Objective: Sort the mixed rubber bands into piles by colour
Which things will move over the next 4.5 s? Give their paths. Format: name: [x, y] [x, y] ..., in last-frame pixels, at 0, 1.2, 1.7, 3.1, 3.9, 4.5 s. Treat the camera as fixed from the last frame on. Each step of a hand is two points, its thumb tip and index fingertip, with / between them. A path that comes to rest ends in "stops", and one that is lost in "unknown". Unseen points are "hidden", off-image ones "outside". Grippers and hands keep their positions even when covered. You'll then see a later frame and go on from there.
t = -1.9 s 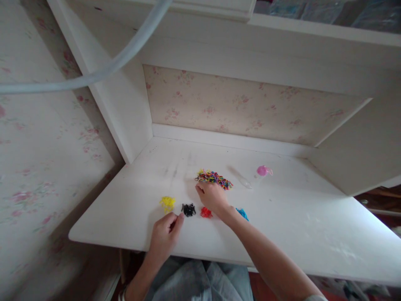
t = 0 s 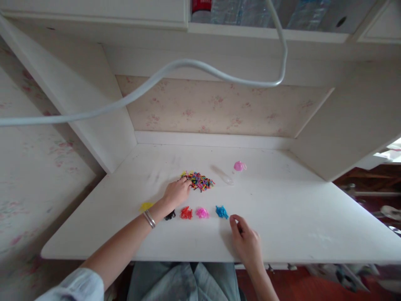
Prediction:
red rubber band: hidden hidden hidden hidden [185, 178] [189, 207]
left hand: [191, 186]/[191, 186] [186, 181]/[187, 182] [191, 183]/[191, 184] [186, 182]/[187, 182] [184, 177]/[186, 178] [186, 208]/[186, 210]

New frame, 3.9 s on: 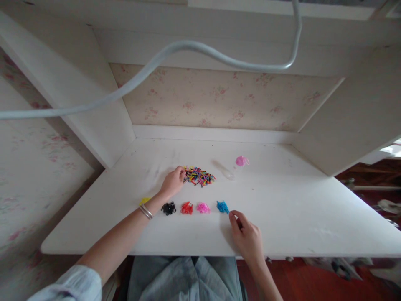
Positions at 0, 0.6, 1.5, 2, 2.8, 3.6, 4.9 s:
red rubber band: [185, 173] [189, 202] hidden hidden hidden hidden hidden
red rubber band: hidden hidden hidden hidden [192, 183] [189, 204] hidden
left hand: [184, 173]/[186, 173] [187, 203]/[186, 205] [182, 210]/[167, 221] [176, 219]/[162, 231] stops
right hand: [232, 216]/[229, 215] [231, 216]/[229, 215] [230, 216]/[228, 215] [212, 190]/[211, 192] [197, 181]/[197, 186] [191, 207]/[194, 211] [204, 185]/[207, 188]

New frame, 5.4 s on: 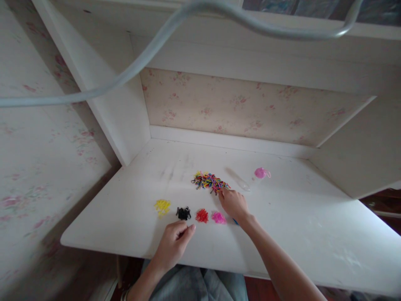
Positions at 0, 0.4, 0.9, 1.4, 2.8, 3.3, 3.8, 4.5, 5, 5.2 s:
red rubber band: hidden hidden [223, 185] [210, 209] hidden hidden hidden hidden hidden hidden
red rubber band: hidden hidden hidden hidden hidden hidden hidden hidden [204, 186] [206, 204]
left hand: [193, 227]/[181, 240] [193, 226]/[181, 239] [193, 227]/[181, 240] [194, 226]/[183, 240] [206, 214]/[199, 227] [212, 187]/[207, 185] [202, 178]/[201, 180] [200, 176]/[197, 181] [204, 186]/[200, 189] [206, 205]/[203, 206]
right hand: [220, 192]/[222, 195] [220, 191]/[220, 194] [226, 187]/[224, 190] [217, 210]/[215, 214] [258, 223]/[254, 225] [258, 221]/[252, 224] stops

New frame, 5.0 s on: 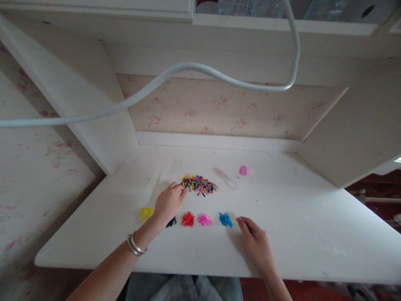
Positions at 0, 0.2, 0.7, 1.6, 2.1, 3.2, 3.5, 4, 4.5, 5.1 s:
red rubber band: hidden hidden hidden hidden hidden hidden hidden [204, 197] [189, 209] [191, 202]
red rubber band: [187, 189] [189, 207] [189, 219] hidden hidden hidden hidden hidden hidden hidden
left hand: [187, 189]/[185, 193] [188, 208]/[186, 210] [187, 223]/[187, 221] [154, 223]/[154, 234] [154, 225]/[152, 238] [157, 226]/[153, 239] stops
right hand: [239, 219]/[236, 222] [239, 220]/[236, 222] [239, 220]/[235, 222] [229, 205]/[228, 208] [214, 194]/[213, 192] [212, 193]/[212, 193] [215, 192]/[214, 191] [207, 195]/[206, 198] [193, 210]/[193, 218] [214, 197]/[215, 198]

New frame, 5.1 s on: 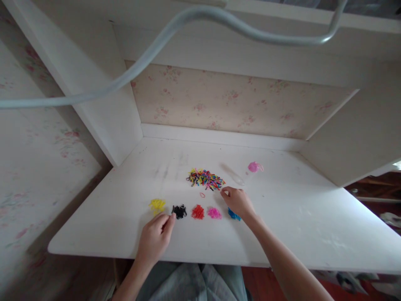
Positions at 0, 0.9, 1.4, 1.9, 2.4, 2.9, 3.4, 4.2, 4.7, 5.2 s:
red rubber band: [202, 195] [202, 195] [202, 195] [205, 194] [204, 207] hidden hidden hidden hidden hidden
pink rubber band: hidden hidden hidden hidden hidden hidden hidden [215, 183] [218, 203] [220, 212]
left hand: [173, 218]/[169, 231] [174, 218]/[170, 231] [180, 214]/[179, 223] [205, 195]/[205, 199] [203, 205]/[203, 208] [197, 213]/[199, 213] [186, 219]/[180, 231] [188, 221]/[184, 234] [190, 222]/[185, 234] [192, 223]/[188, 234]
right hand: [224, 192]/[223, 192] [211, 201]/[210, 206] [216, 212]/[213, 212] [246, 219]/[242, 221] [246, 221]/[241, 223] [244, 219]/[240, 221] [217, 194]/[215, 193] [216, 182]/[215, 182] [221, 204]/[217, 204] [226, 214]/[220, 212]

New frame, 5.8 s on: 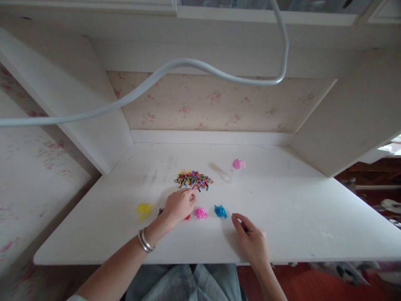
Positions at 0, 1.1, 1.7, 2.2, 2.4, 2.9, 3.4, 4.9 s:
pink rubber band: [195, 190] [197, 204] [203, 211] hidden hidden hidden hidden hidden
left hand: [194, 197]/[193, 198] [195, 204]/[195, 205] [204, 217]/[205, 219] [169, 223]/[162, 236] [159, 219]/[149, 234] [159, 221]/[149, 235] [161, 221]/[150, 236] [180, 210]/[173, 222]
right hand: [234, 218]/[232, 218] [236, 217]/[233, 218] [234, 217]/[232, 218] [233, 211]/[231, 212] [214, 200]/[212, 201] [195, 186]/[197, 189] [199, 190]/[200, 193] [231, 210]/[228, 211]

